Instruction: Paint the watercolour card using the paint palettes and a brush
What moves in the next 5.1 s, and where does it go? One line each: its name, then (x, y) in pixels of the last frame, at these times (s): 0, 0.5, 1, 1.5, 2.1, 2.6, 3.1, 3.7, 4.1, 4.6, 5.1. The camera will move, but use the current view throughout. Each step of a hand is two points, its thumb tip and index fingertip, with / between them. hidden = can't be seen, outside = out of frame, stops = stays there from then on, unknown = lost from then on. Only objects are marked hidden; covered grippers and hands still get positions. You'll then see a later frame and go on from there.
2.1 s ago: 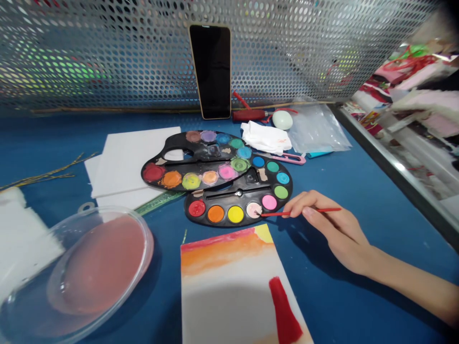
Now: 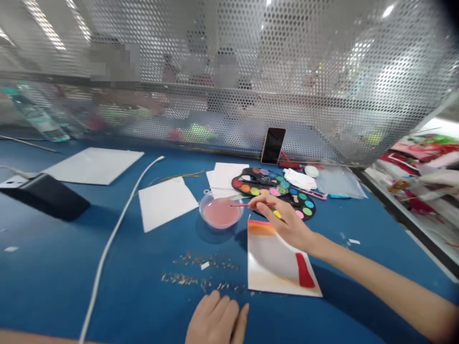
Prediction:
thin red paintbrush: (252, 204) (233, 202) (235, 207) (236, 207) (243, 203) (239, 202) (239, 202) (253, 202) (259, 205) (269, 202) (251, 199)
left hand: (236, 298)/(233, 326) (239, 307)/(236, 332) (238, 306)/(235, 328) (238, 305)/(234, 327) (239, 305)/(234, 329) (239, 305)/(236, 328) (240, 305)/(235, 330) (240, 306)/(235, 337) stops
right hand: (259, 204)/(250, 208) (237, 197)/(234, 206) (235, 198)/(232, 209) (232, 202)/(234, 210) (247, 196)/(243, 204) (236, 205)/(231, 213) (245, 193)/(238, 202) (256, 196)/(253, 202) (263, 202)/(260, 206) (272, 198)/(266, 200) (254, 189)/(254, 195)

